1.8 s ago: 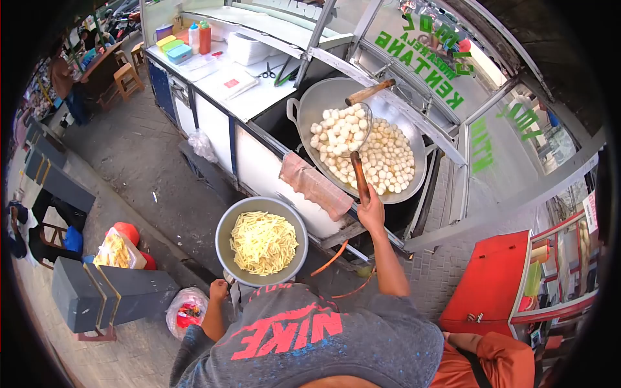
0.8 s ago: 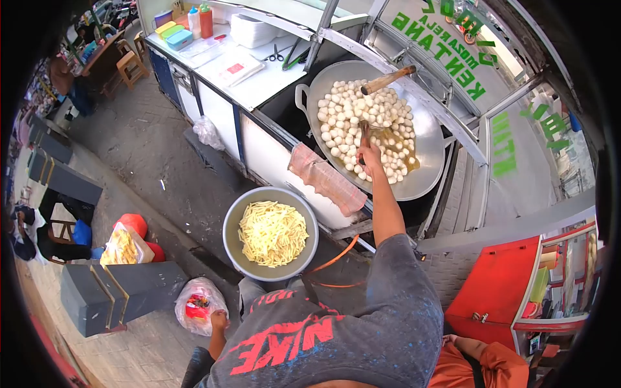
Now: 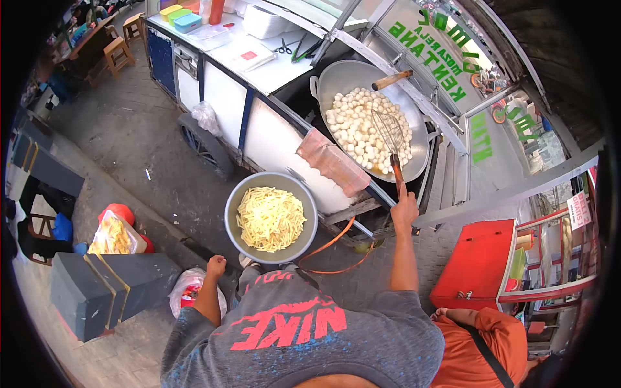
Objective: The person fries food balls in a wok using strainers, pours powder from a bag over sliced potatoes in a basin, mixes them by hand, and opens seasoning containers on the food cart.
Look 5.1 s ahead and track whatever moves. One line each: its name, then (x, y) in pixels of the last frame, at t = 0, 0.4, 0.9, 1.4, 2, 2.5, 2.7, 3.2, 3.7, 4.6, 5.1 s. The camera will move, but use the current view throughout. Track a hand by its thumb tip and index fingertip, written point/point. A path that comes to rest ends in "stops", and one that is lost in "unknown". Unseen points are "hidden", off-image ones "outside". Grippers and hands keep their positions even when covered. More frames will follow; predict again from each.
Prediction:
wire strainer with wooden handle: (393, 150) (363, 147) (365, 149) (365, 149) (365, 149) (365, 149) (365, 149) (365, 149) (365, 149) hidden hidden
left hand: (223, 258)/(222, 255) (218, 276)/(217, 275) (205, 263)/(204, 263) (168, 205)/(167, 205) (149, 163)/(150, 162) (182, 110)/(184, 109) (179, 115)/(179, 115) (184, 109)/(188, 112) (166, 144)/(170, 148) (42, 263)/(40, 269) (43, 267)/(42, 273)
right hand: (400, 206)/(405, 183) (346, 180)/(354, 165) (280, 248)/(278, 242) (272, 223)/(274, 218) (226, 202)/(229, 200) (230, 176)/(235, 175) (224, 140)/(230, 139) (157, 167)/(163, 173) (89, 192)/(90, 198) (55, 268)/(60, 268) (59, 294)/(66, 294)

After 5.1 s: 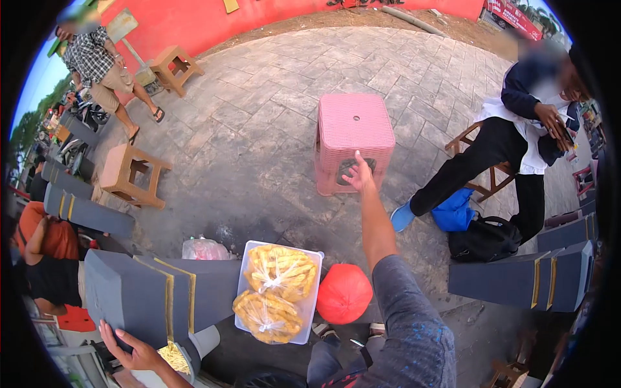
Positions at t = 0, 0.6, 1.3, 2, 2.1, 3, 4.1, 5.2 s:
pink plastic stool: (354, 141) (353, 166) (462, 273) (400, 286) stops
clear plastic box topped with bags of fries: (278, 292) (278, 292) (278, 292) (278, 292) (278, 292) (303, 305) (463, 283) (463, 283)
left hand: (113, 332)/(103, 324) (113, 334)/(101, 326) outside (232, 342)/(230, 338) (232, 327)/(232, 323) (252, 324)/(259, 326) (402, 343)/(397, 342) (336, 313)/(332, 305)
right hand: (357, 151)/(357, 158) (379, 144)/(382, 144) (496, 321)/(492, 300) (426, 325)/(420, 325) (372, 322)/(371, 321) (346, 300)/(349, 307) (512, 307)/(520, 298) (337, 306)/(342, 309)

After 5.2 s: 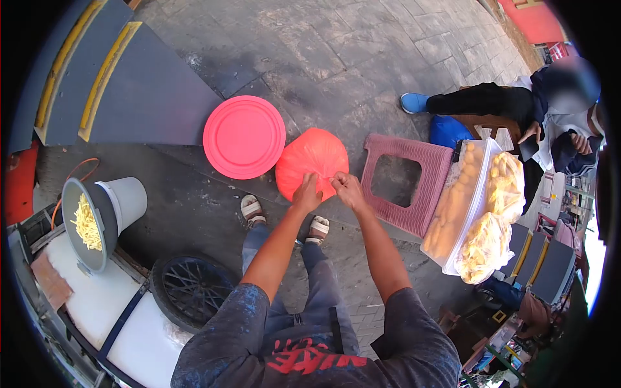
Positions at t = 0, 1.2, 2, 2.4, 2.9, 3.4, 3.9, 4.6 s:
left hand: (323, 191)/(319, 179) (323, 200)/(317, 192) (315, 189)/(313, 184) (317, 183)/(307, 180) (322, 184)/(318, 176) (317, 176)/(311, 178) (315, 175)/(306, 175) (299, 208)/(292, 202)
right hand: (333, 180)/(338, 186) (338, 159)/(341, 156) (320, 183)/(318, 174) (321, 181)/(320, 177) (324, 185)/(327, 182) (325, 184)/(327, 182) (334, 183)/(330, 182) (331, 167)/(328, 160)

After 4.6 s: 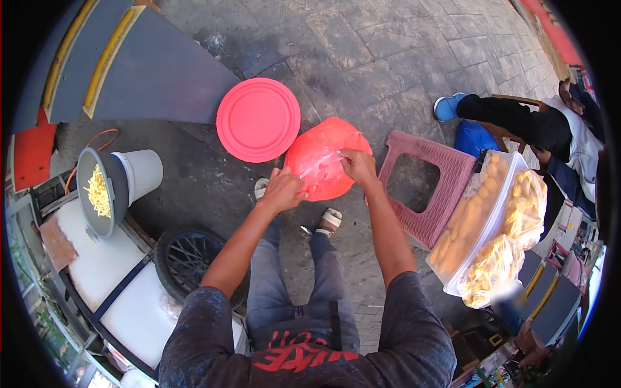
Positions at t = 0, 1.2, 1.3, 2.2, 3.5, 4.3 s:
red plastic bag of flour: (328, 158) (334, 164) (331, 160) (330, 160) (104, 338) (38, 244)
left hand: (304, 198)/(298, 192) (349, 197)/(354, 199) (340, 182)/(347, 177) (301, 165)/(296, 151) (83, 317)/(77, 303) (44, 259)/(43, 244)
right hand: (344, 160)/(341, 152) (376, 149)/(386, 133) (373, 182)/(394, 165) (358, 165)/(357, 162) (53, 326)/(49, 304) unknown

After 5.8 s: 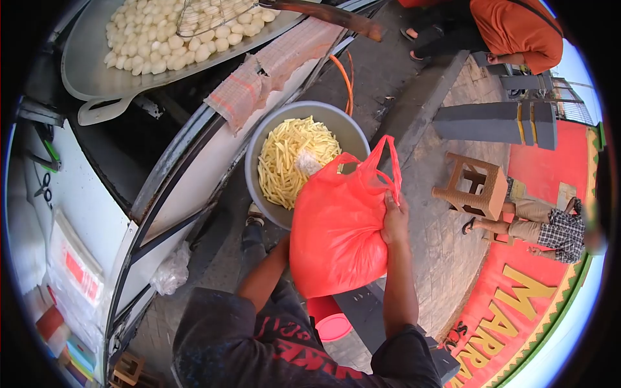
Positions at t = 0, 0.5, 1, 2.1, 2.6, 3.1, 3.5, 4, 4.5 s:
red plastic bag of flour: (340, 231) (345, 229) (347, 238) (388, 249) (378, 269) (345, 349) (314, 374) (312, 361) (320, 367)
right hand: (389, 192)/(382, 185) (388, 187)/(383, 180) (406, 232)/(400, 222) (425, 262)/(423, 249) (404, 284)/(408, 278) (346, 358)/(349, 357) (316, 383)/(317, 382) (308, 372)/(307, 370) (315, 377)/(320, 378)

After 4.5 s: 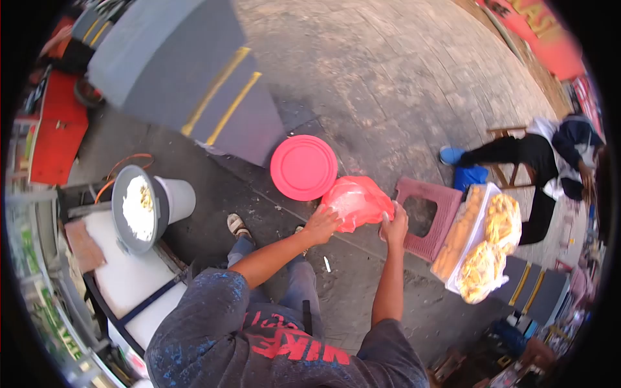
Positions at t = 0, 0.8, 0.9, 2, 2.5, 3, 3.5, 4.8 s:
wire strainer with wooden handle: (74, 253) (74, 253) (74, 253) (75, 254) (67, 267) (62, 264) (65, 265) (90, 287)
red plastic bag of flour: (357, 202) hidden hidden hidden hidden hidden hidden (171, 243)
left hand: (332, 232)/(340, 221) (116, 254)/(114, 246) (121, 264)/(127, 262) (113, 329)/(112, 318) (131, 286)/(134, 283) (96, 284)/(100, 282) (58, 308)/(63, 307) (135, 158)/(141, 159)
right hand: (384, 214)/(394, 203) (112, 241)/(118, 252) (89, 258)/(95, 256) (58, 237)/(52, 240) (45, 257)/(45, 258) (43, 229)/(41, 240) (47, 230)/(44, 239) (71, 273)/(72, 275)

